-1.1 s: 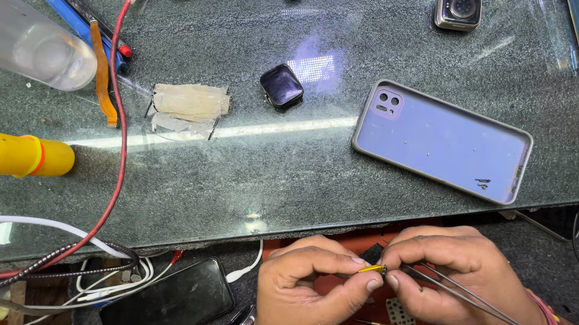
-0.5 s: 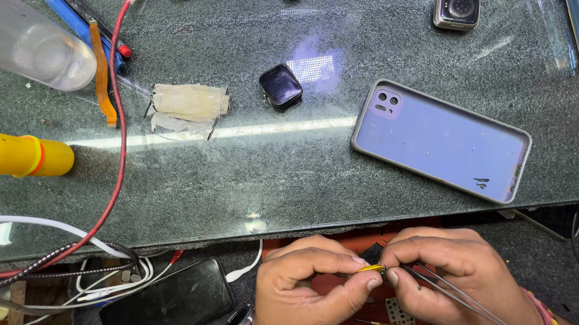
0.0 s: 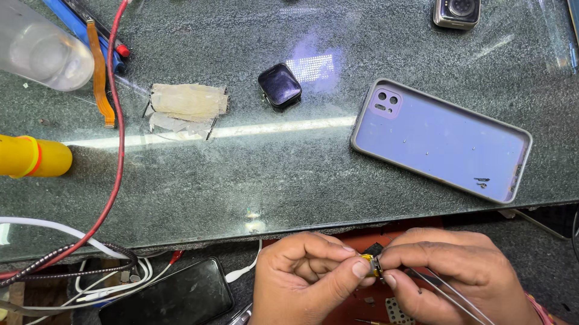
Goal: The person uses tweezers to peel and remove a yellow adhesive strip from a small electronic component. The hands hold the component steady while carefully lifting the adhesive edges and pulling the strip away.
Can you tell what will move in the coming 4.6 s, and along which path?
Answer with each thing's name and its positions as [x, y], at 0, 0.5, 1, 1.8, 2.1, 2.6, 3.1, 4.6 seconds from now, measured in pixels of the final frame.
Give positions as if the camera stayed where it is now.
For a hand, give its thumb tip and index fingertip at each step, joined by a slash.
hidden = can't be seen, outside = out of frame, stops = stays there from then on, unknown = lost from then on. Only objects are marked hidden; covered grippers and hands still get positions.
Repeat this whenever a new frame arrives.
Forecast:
long metal tweezers: [452, 294] [458, 293] [494, 286] [482, 253] [474, 228] [471, 232] [478, 237] [480, 249]
left hand: [354, 267]/[348, 258] [360, 268]/[352, 256] [354, 263]/[362, 251] [352, 260]/[356, 244] [352, 260]/[356, 245] [351, 260]/[354, 245] [353, 260]/[354, 246] [356, 262]/[354, 250]
right hand: [386, 278]/[382, 263] [392, 279]/[387, 264] [448, 291]/[469, 279] [427, 255]/[445, 224] [423, 255]/[443, 229] [423, 259]/[443, 233] [427, 261]/[452, 235] [424, 263]/[452, 241]

